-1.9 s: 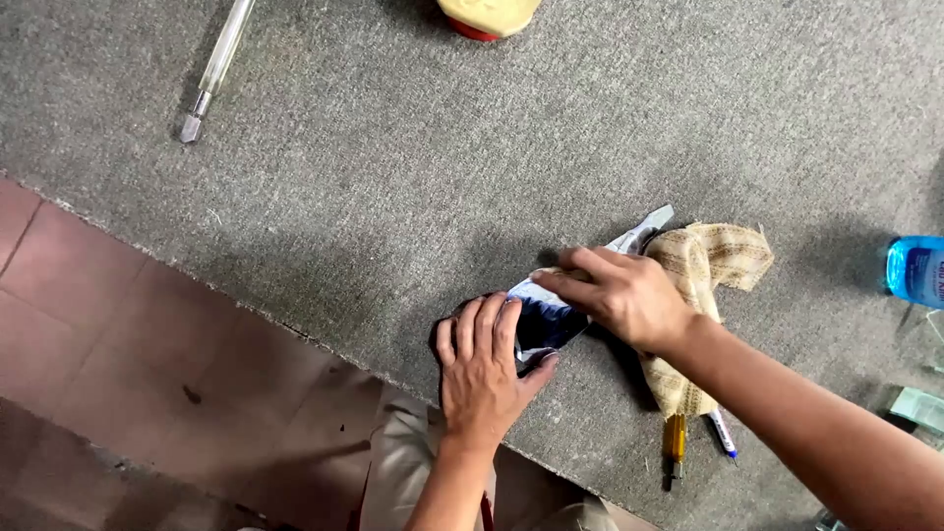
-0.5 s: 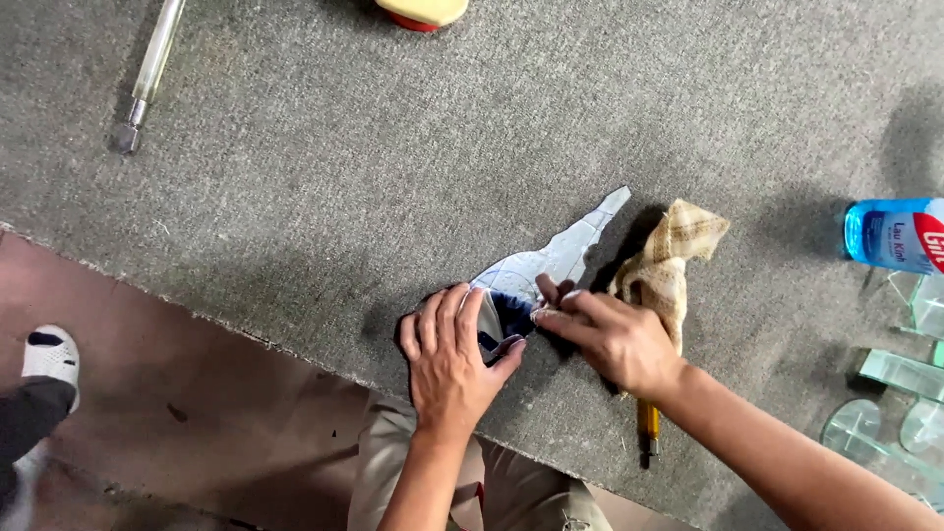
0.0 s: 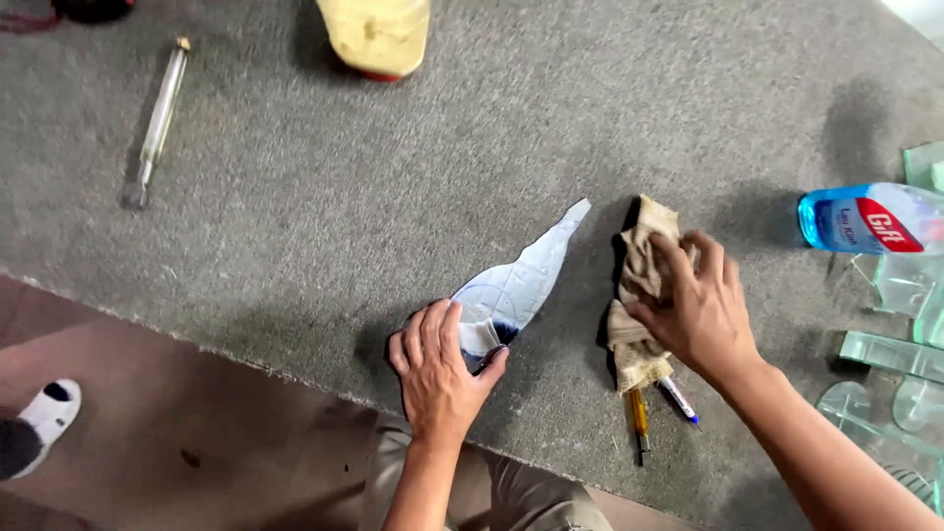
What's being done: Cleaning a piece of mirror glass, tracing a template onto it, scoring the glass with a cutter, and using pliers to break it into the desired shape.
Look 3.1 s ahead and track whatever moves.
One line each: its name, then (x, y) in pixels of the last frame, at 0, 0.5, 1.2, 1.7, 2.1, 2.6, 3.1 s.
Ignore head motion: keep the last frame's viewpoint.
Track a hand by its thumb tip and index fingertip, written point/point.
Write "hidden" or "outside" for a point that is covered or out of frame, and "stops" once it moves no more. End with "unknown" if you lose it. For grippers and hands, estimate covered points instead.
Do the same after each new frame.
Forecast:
tapered mirror glass piece: (512, 292) outside hidden hidden hidden hidden hidden
beige checked cloth: (646, 288) (826, 248) stops
white and blue marker pen: (677, 398) (677, 398) (653, 402) (692, 423) (756, 457) outside (717, 489)
left hand: (506, 346)/(453, 308) (510, 355)/(458, 312) (582, 419)/(573, 357) unknown
right hand: (631, 307)/(653, 245) (776, 357)/(813, 325) (664, 424)/(665, 417) unknown

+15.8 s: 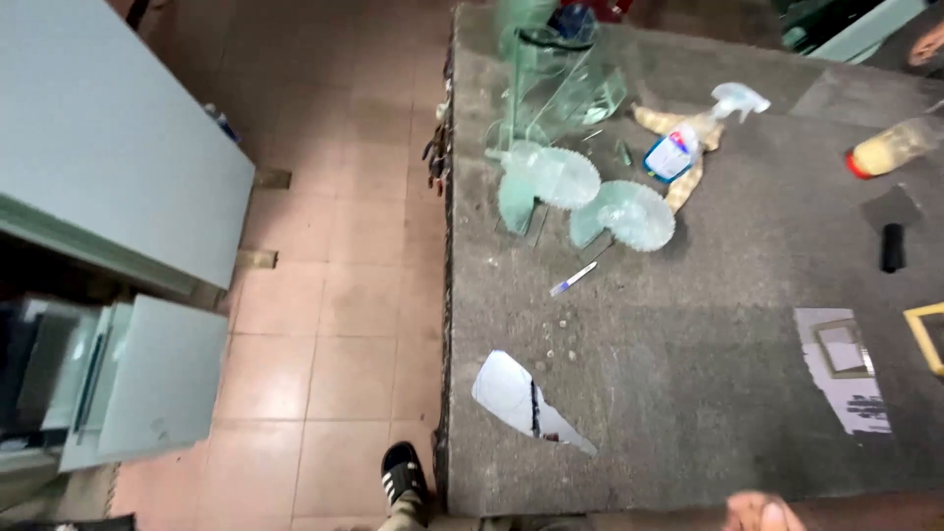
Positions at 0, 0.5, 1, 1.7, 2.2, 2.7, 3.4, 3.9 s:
amber-handled glass cutter: hidden (692, 407) (637, 386) (582, 428) (605, 387) (594, 360) (626, 359) (651, 415)
left hand: (402, 522)/(393, 493) (485, 421)/(431, 408) (490, 414)/(439, 417) (484, 413)/(439, 417) (484, 416)/(438, 418) (485, 416)/(442, 416) (489, 409)/(443, 408) (618, 440)/(616, 441)
right hand: (747, 481)/(726, 482) (703, 382)/(667, 403) (631, 374)/(623, 384) (577, 416)/(571, 426) (595, 380)/(586, 378) (578, 353)/(571, 359) (603, 354)/(603, 360) (616, 434)/(635, 436)

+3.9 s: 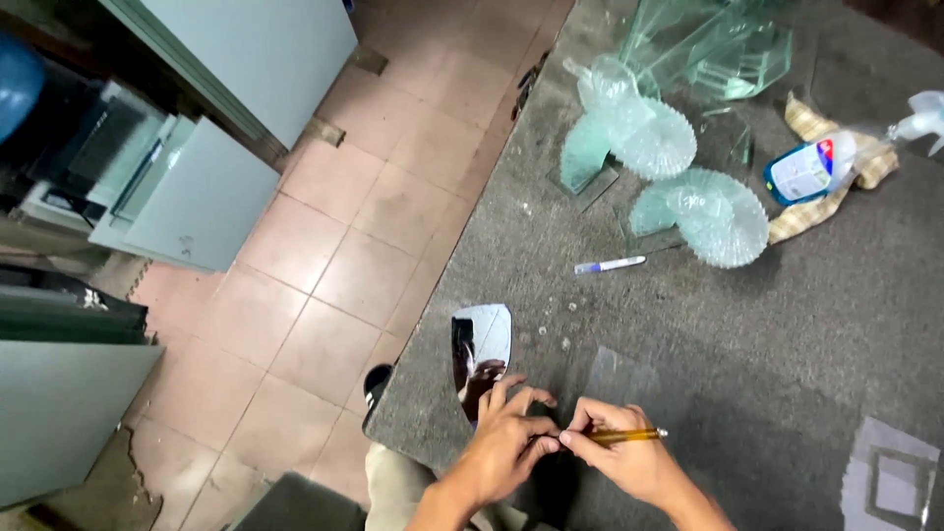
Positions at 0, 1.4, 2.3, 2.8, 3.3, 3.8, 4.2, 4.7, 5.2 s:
tapered mirror glass piece: (481, 354) (484, 359) (486, 357) (497, 357) (497, 357) (480, 373) (472, 427) stops
amber-handled glass cutter: (612, 437) (524, 295) (556, 363) (544, 407) (494, 450) (352, 491) outside outside (558, 467)
left hand: (560, 443)/(558, 443) (474, 346)/(432, 291) (460, 362)/(431, 295) (448, 367)/(435, 301) (413, 317)/(463, 290) (443, 318)/(488, 321) (414, 385)/(452, 368) (414, 408)/(439, 350) unknown
right hand: (562, 435)/(582, 448) (492, 303)/(493, 302) (531, 338)/(532, 344) (536, 369)/(531, 378) (514, 413)/(506, 417) (402, 463)/(394, 451) (414, 510)/(403, 496) (500, 519)/(487, 520) (522, 450)/(524, 450)

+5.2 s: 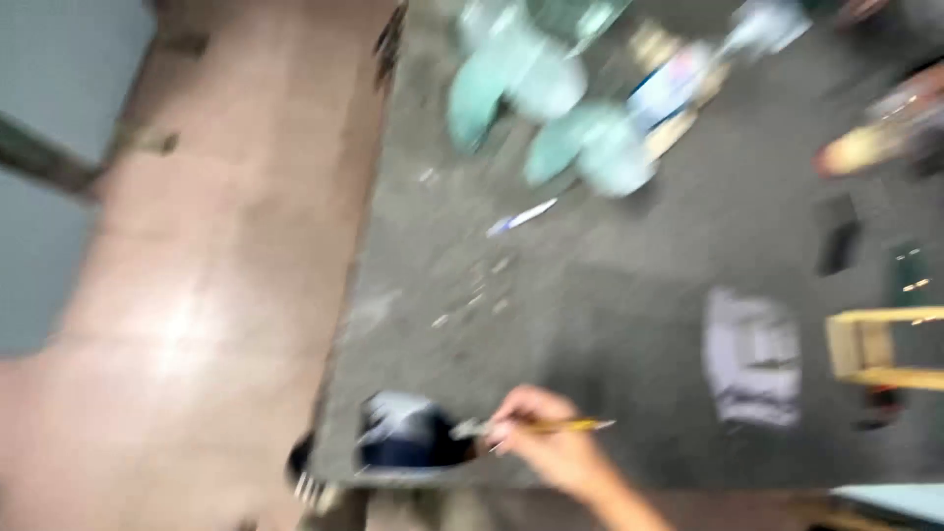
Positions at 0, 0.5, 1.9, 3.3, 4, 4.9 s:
tapered mirror glass piece: (413, 434) (413, 434) (439, 441) (431, 432) (431, 426) (436, 412)
amber-handled glass cutter: (538, 426) (579, 451) (399, 401) (422, 346) (485, 365) (512, 405)
right hand: (499, 424)/(501, 423) (528, 464)/(532, 457) (400, 438)/(401, 438) (414, 382)/(412, 378) (455, 382)/(455, 381) (476, 390)/(478, 393)

